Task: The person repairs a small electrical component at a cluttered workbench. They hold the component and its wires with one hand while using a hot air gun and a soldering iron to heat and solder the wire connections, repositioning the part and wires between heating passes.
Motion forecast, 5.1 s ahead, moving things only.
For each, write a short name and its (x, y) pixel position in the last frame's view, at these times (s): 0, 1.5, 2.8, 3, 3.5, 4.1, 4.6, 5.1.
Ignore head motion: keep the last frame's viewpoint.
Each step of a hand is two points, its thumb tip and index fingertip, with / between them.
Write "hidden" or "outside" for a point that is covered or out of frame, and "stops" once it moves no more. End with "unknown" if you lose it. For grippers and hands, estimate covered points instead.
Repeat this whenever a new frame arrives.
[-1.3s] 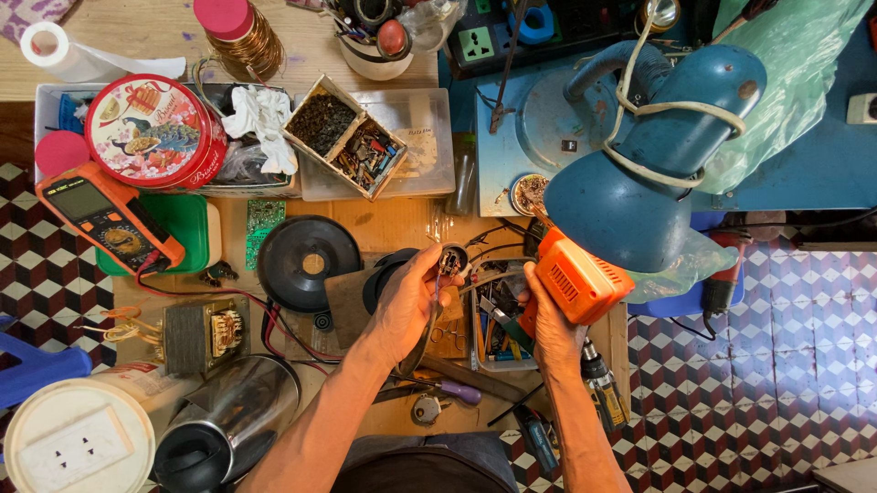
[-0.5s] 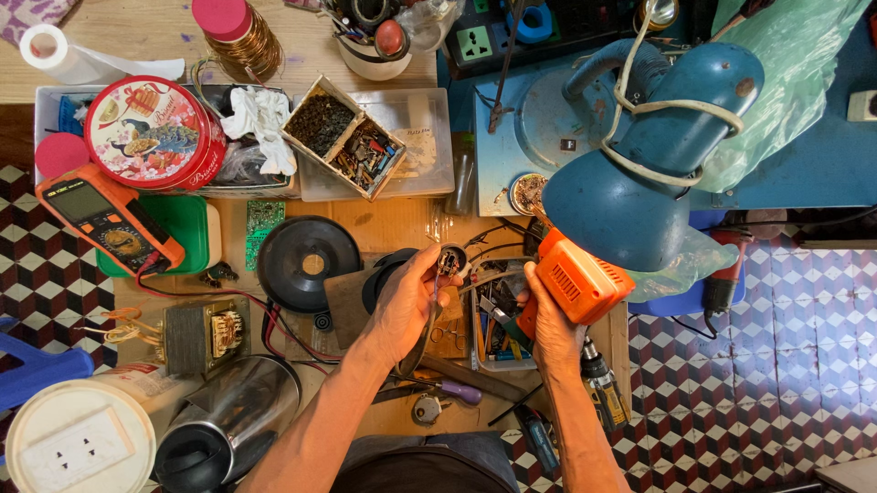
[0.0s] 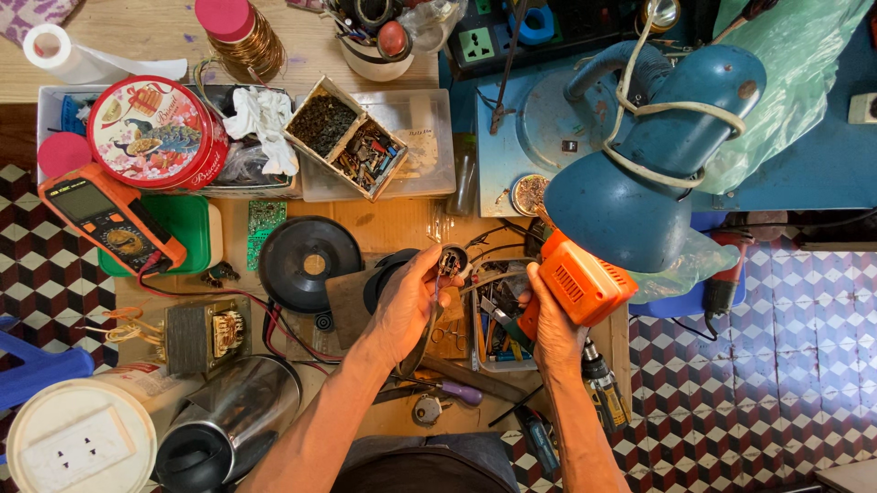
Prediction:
orange soldering gun: (580, 279) (579, 284) (571, 353) (561, 345) (574, 356) (581, 374) (592, 405) (600, 405)
small round connector with cord: (451, 262) (451, 262) (362, 263) (386, 235) (415, 247) (420, 228) stops
left hand: (435, 248)/(445, 258) (436, 249)/(445, 259) (341, 253)/(365, 256) (363, 228)/(385, 231) (411, 233)/(406, 229) (320, 351)/(330, 372) (428, 408)/(423, 376) (364, 304)/(355, 304)
right hand: (532, 272)/(541, 267) (535, 279)/(541, 273) (546, 363)/(552, 341) (537, 373)/(545, 352) (529, 368)/(538, 354) (530, 366)/(533, 361) (539, 398)/(546, 385) (544, 392)/(552, 380)

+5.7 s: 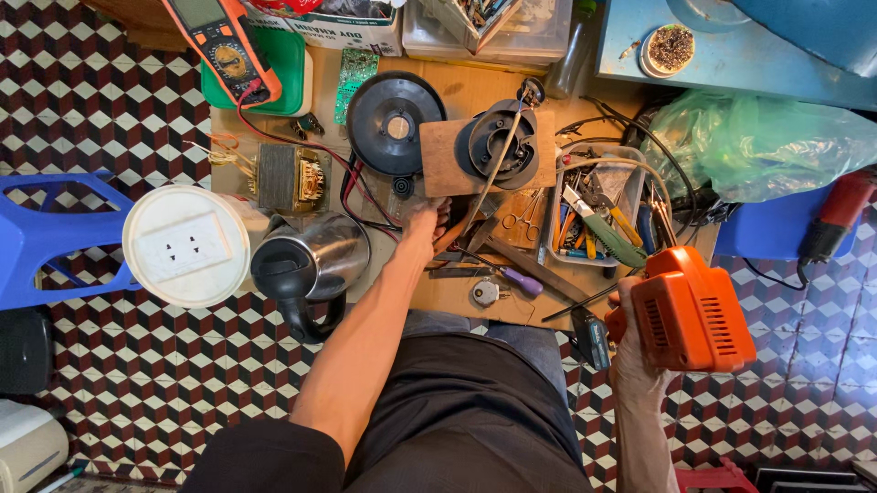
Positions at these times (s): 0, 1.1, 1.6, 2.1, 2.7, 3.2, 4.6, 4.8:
orange soldering gun: (687, 315) (681, 285) (674, 274) (667, 277) (671, 263) (699, 180) (689, 183) (692, 183)
solder wire spool with green label: hidden (418, 180) (385, 164) outside (545, 4) (540, 9) stops
left hand: (452, 186)/(457, 196) (384, 192)/(390, 175) (326, 79)/(339, 58) outside outside (606, 63)/(604, 62) (601, 97)/(594, 98) (603, 93)/(595, 97)
right hand: (623, 298)/(634, 287) (617, 273)/(630, 260) (634, 244)/(642, 238) (641, 240)/(645, 237) (620, 249)/(619, 252) (642, 166)/(653, 174) (638, 166)/(640, 161) (641, 163)/(638, 157)

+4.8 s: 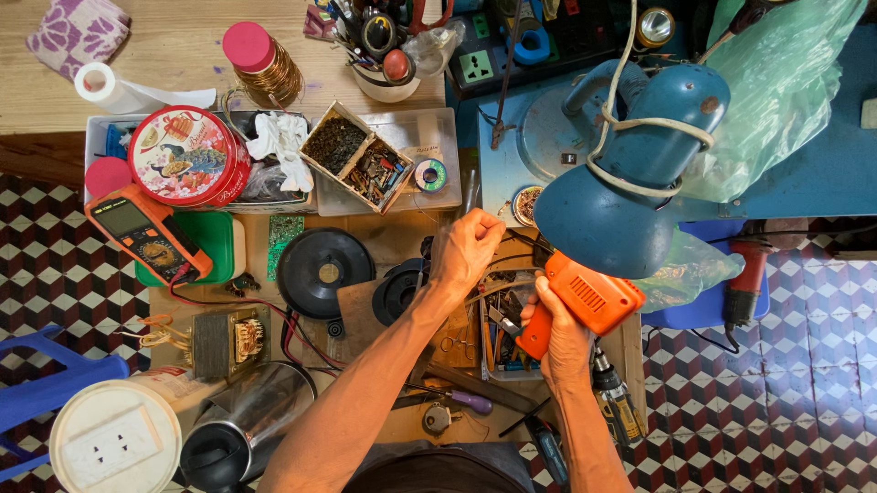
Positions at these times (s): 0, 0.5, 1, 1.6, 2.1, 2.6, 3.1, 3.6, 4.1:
orange soldering gun: (588, 296) (591, 298) (605, 294) (606, 293) (613, 302) (617, 306) stops
left hand: (501, 226)/(497, 227) (497, 233)/(491, 235) (506, 232)/(496, 234) (505, 235)/(498, 233) (512, 225)/(505, 215) (504, 209)/(501, 210) (498, 208)/(503, 210) stops
right hand: (542, 284)/(541, 275) (547, 287)/(541, 278) (559, 288)/(550, 280) (561, 287)/(550, 281) (569, 293)/(556, 286) stops

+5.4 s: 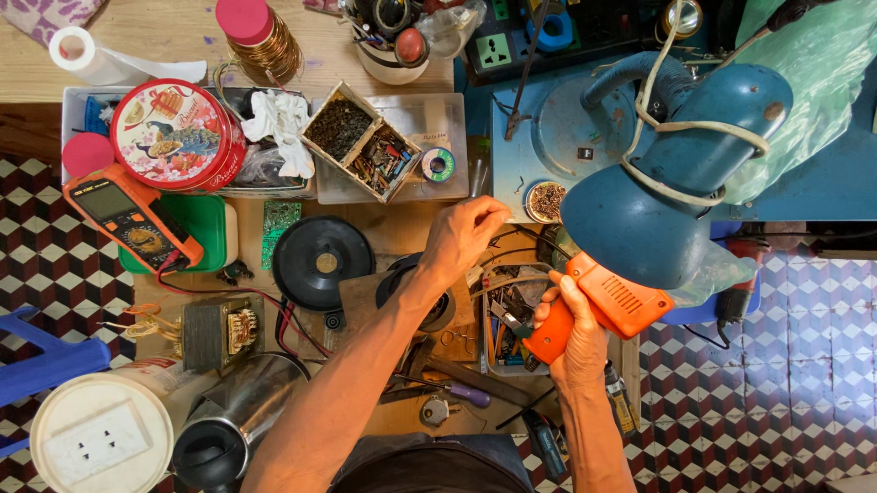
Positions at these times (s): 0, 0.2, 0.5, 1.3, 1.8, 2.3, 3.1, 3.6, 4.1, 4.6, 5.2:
left hand: (503, 217)/(501, 215) (511, 219)/(509, 219) (513, 225)/(511, 223) (514, 224)/(511, 226) (515, 224)/(510, 226) (515, 224)/(511, 225) (514, 224)/(510, 225) (515, 224)/(512, 226) (520, 221)/(516, 222) (513, 207)/(512, 208) (373, 199)/(382, 190)
right hand: (566, 283)/(554, 275) (563, 282)/(551, 275) (559, 282)/(546, 277) (561, 283)/(548, 280) (562, 284)/(549, 280) (561, 284)/(549, 280) (562, 285)/(549, 282) (561, 285)/(548, 281) (560, 286)/(548, 282) (557, 285)/(549, 281) (575, 300)/(563, 293)

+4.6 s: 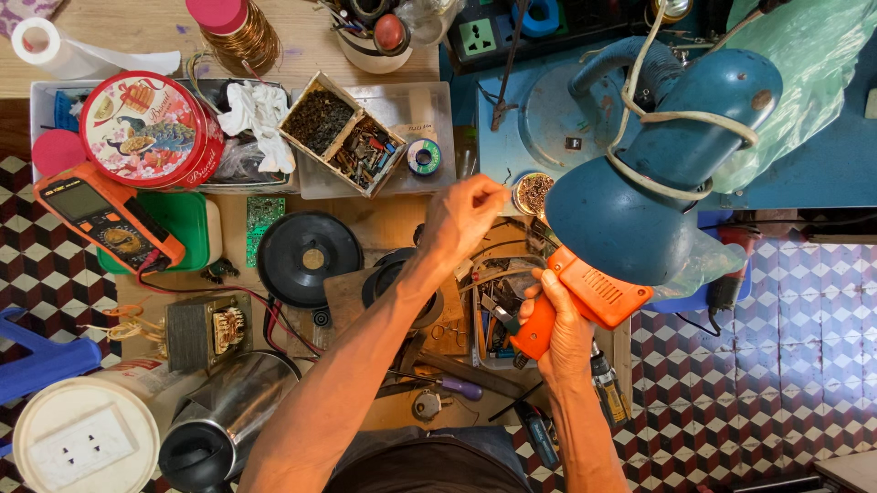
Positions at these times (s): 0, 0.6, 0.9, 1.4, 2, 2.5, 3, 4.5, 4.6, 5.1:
orange soldering gun: (592, 290) (611, 297) (625, 334) (583, 348) (586, 357) (584, 363) (581, 359) (589, 359) stops
small round connector with cord: (421, 236) (421, 236) (421, 229) (436, 230) (511, 257) (509, 256) (511, 256) (519, 255) stops
left hand: (502, 197)/(501, 198) (355, 191)/(366, 182) (409, 258)/(391, 252) (420, 254)/(412, 253) (479, 278)/(483, 281) (477, 278)/(482, 279) (479, 279)/(484, 280) (486, 275)/(492, 276) stops
right hand: (547, 275)/(539, 271) (566, 290)/(554, 283) (579, 321)/(568, 313) (532, 346)/(529, 331) (528, 356)/(533, 334) (525, 361)/(527, 352) (522, 362)/(521, 351) (528, 362)/(532, 345) (529, 362)/(535, 343) (533, 363)/(536, 351)

